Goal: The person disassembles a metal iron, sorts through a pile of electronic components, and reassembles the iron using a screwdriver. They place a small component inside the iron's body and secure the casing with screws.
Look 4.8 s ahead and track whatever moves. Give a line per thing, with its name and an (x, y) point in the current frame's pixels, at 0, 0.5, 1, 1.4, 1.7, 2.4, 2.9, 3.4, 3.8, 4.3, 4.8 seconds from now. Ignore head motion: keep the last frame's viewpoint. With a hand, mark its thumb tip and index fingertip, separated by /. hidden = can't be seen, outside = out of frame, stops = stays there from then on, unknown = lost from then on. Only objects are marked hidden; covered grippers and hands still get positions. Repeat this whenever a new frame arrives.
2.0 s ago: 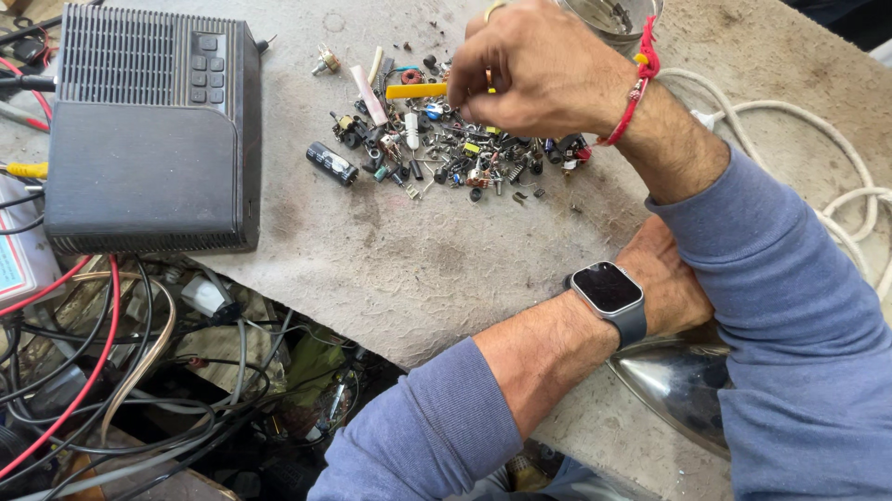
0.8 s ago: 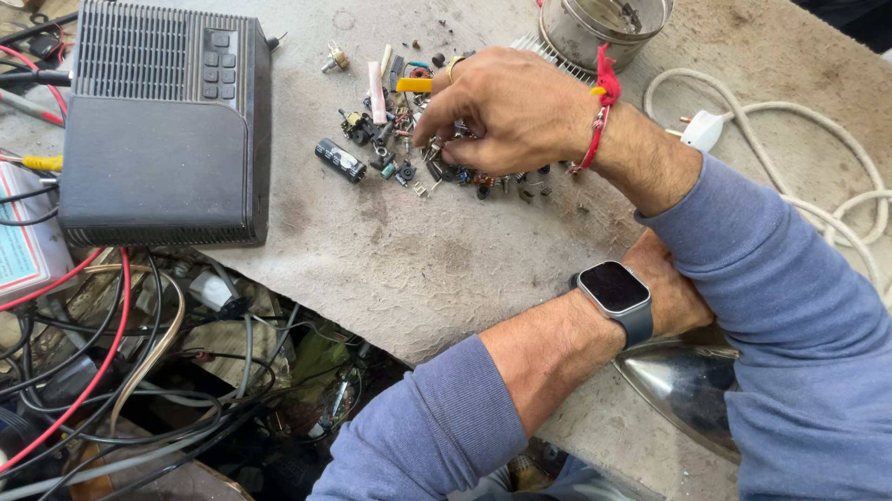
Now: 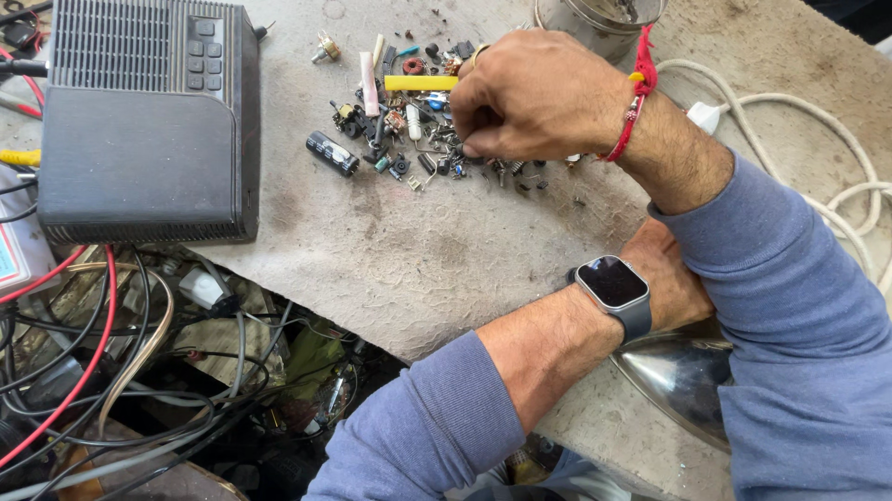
left hand: (692, 291)/(721, 264) (697, 287)/(722, 260) (688, 284)/(718, 253) (684, 294)/(710, 269) (684, 292)/(715, 266) (711, 291)/(702, 290) (709, 289)/(723, 266) (694, 291)/(705, 269) (711, 273)/(706, 269) (718, 277)/(707, 277) (718, 278)/(714, 273)
right hand: (475, 150)/(475, 134) (465, 163)/(459, 136) (480, 138)/(477, 101) (430, 106)/(439, 84) (460, 83)/(464, 76) (484, 163)/(487, 141) (451, 152)/(451, 132) (474, 126)/(465, 124) (483, 94)/(463, 81) (501, 96)/(479, 85) (503, 42)/(501, 64)

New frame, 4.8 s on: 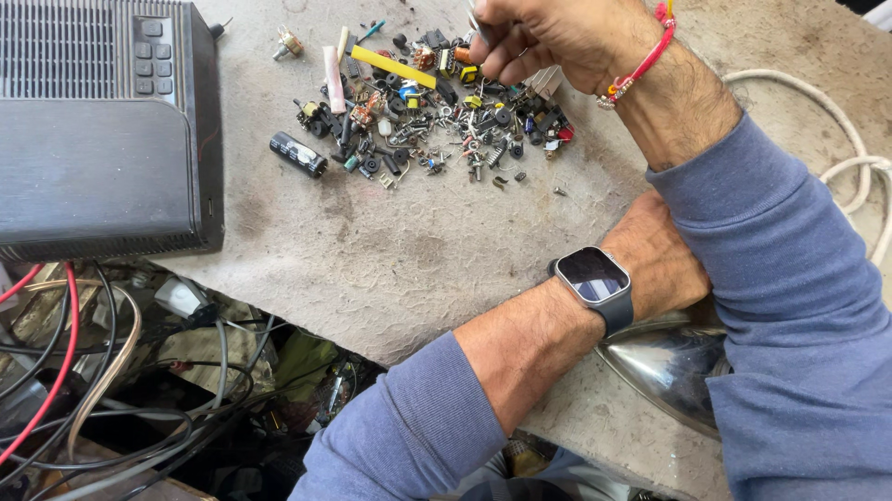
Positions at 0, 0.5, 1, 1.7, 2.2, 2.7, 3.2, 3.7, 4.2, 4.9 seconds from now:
left hand: (712, 260)/(708, 254) (689, 280)/(692, 270) (700, 285)/(693, 272) (699, 284)/(694, 273) (701, 284)/(695, 275) (702, 286)/(695, 277) (705, 283)/(702, 274) (710, 281)/(712, 275) (730, 247)/(747, 227) (705, 240)/(710, 235)
right hand: (481, 11)/(480, 35) (535, 12)/(540, 21) unknown

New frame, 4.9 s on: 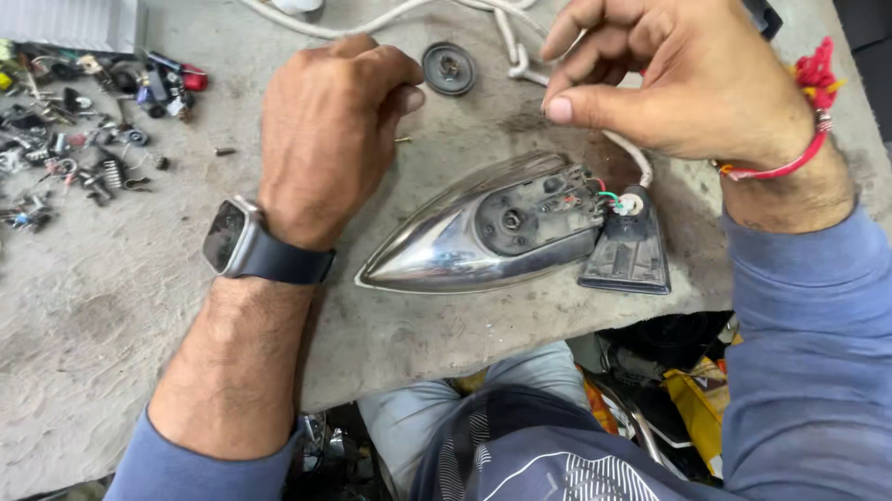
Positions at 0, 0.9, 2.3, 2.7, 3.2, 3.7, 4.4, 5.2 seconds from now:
small dark screw: (545, 106) (491, 234) (492, 241) (640, 109) (566, 158) (554, 162) hidden hidden
left hand: (415, 86)/(416, 77) (413, 95)/(415, 87) (406, 94)/(420, 84) (351, 89)/(364, 94) (361, 112)/(364, 102) (368, 107)/(367, 107) (313, 36)/(318, 40) (441, 109)/(455, 66)
right hand: (562, 109)/(563, 61) (503, 226)/(504, 186) (500, 243)/(502, 210) (636, 102)/(680, 65) (584, 155)/(599, 109) (575, 158)/(578, 107) (634, 60)/(641, 34) (183, 60)/(133, 32)

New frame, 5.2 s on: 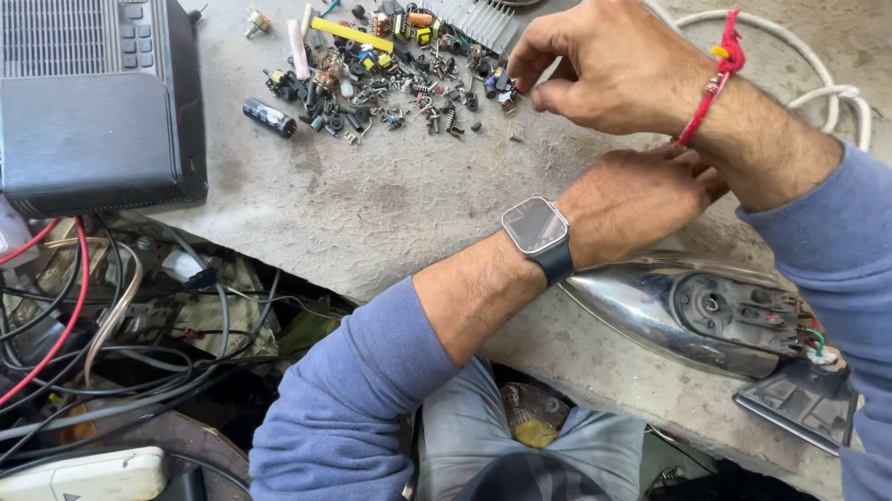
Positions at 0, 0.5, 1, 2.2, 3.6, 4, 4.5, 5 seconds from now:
small metal screw: hidden hidden hidden hidden hidden hidden (425, 58) (570, 141)
left hand: (690, 200)/(722, 172) (682, 177)/(691, 175) (672, 181)/(699, 178) (678, 141)/(695, 124) (674, 196)/(667, 194) (681, 188)/(680, 176) (675, 193)/(675, 191) (648, 181)/(671, 177)
right hand: (539, 95)/(522, 69) outside outside outside (451, 69)/(450, 48) (454, 72)/(447, 55) (436, 53)/(429, 42) (659, 100)/(655, 106)

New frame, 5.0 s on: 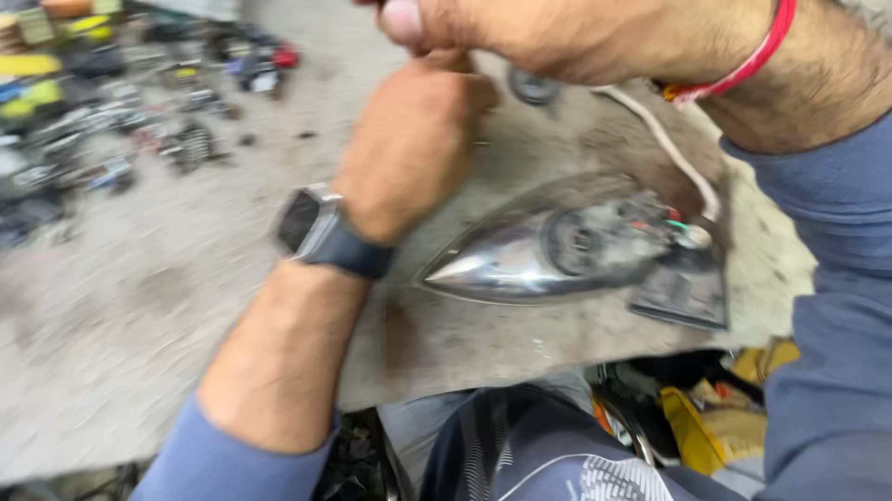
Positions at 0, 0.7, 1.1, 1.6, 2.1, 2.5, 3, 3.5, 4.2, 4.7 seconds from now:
chrome clothes iron body: (555, 246) (555, 246) (555, 246) (555, 246) (555, 246) (529, 247) (510, 234) (508, 234) (523, 234) (517, 237)
red-handled screwdriver: (733, 129) (733, 129) (733, 129) (733, 129) (733, 129) (733, 129) (733, 129) (733, 129) (719, 121) (816, 91)
small black washer: hidden (517, 135) (595, 187) (638, 227) (627, 220) (595, 230) (588, 220) hidden hidden hidden
small metal screw: (355, 121) (646, 178) (632, 194) (641, 226) (621, 209) (595, 227) (588, 218) hidden hidden hidden
left hand: (465, 123)/(486, 110) (522, 148)/(525, 123) (590, 204)/(600, 173) (640, 239)/(643, 216) (634, 234)/(642, 212) (603, 279)/(593, 201) (589, 277)/(582, 224) (589, 275)/(581, 219) (603, 278)/(596, 226) (599, 277)/(587, 232)
right hand: (433, 38)/(432, 43) (663, 183)/(667, 159) (650, 205)/(658, 176) (651, 227)/(659, 213) (634, 218)/(625, 190) (606, 219)/(611, 188) (601, 217)/(596, 180) (590, 214)/(598, 188) (744, 163)/(758, 174) (721, 174)/(734, 145)

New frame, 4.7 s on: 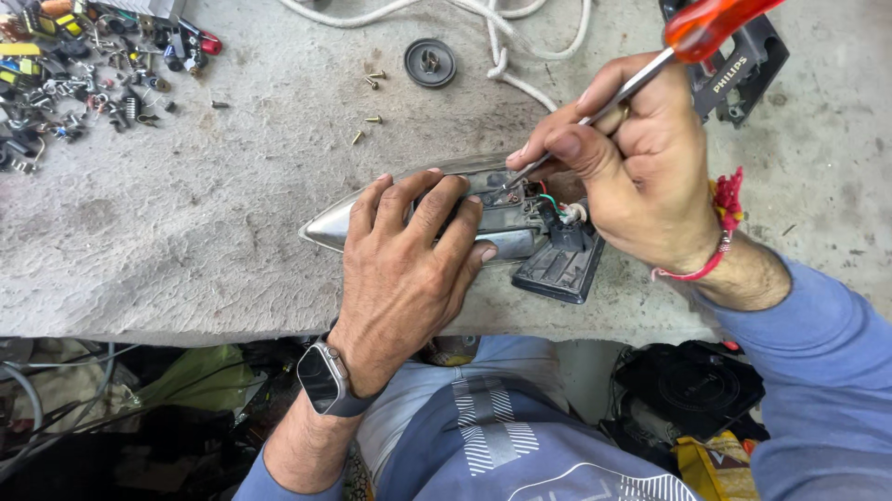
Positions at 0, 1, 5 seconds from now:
chrome clothes iron body: (435, 216) (433, 216) (486, 231)
red-handled screwdriver: (669, 53) (609, 112) (622, 114)
left hand: (492, 252)/(475, 205) (490, 253)/(474, 203) (498, 286)/(498, 220)
right hand: (566, 136)/(594, 111) (519, 165)/(528, 149) outside/(725, 128)

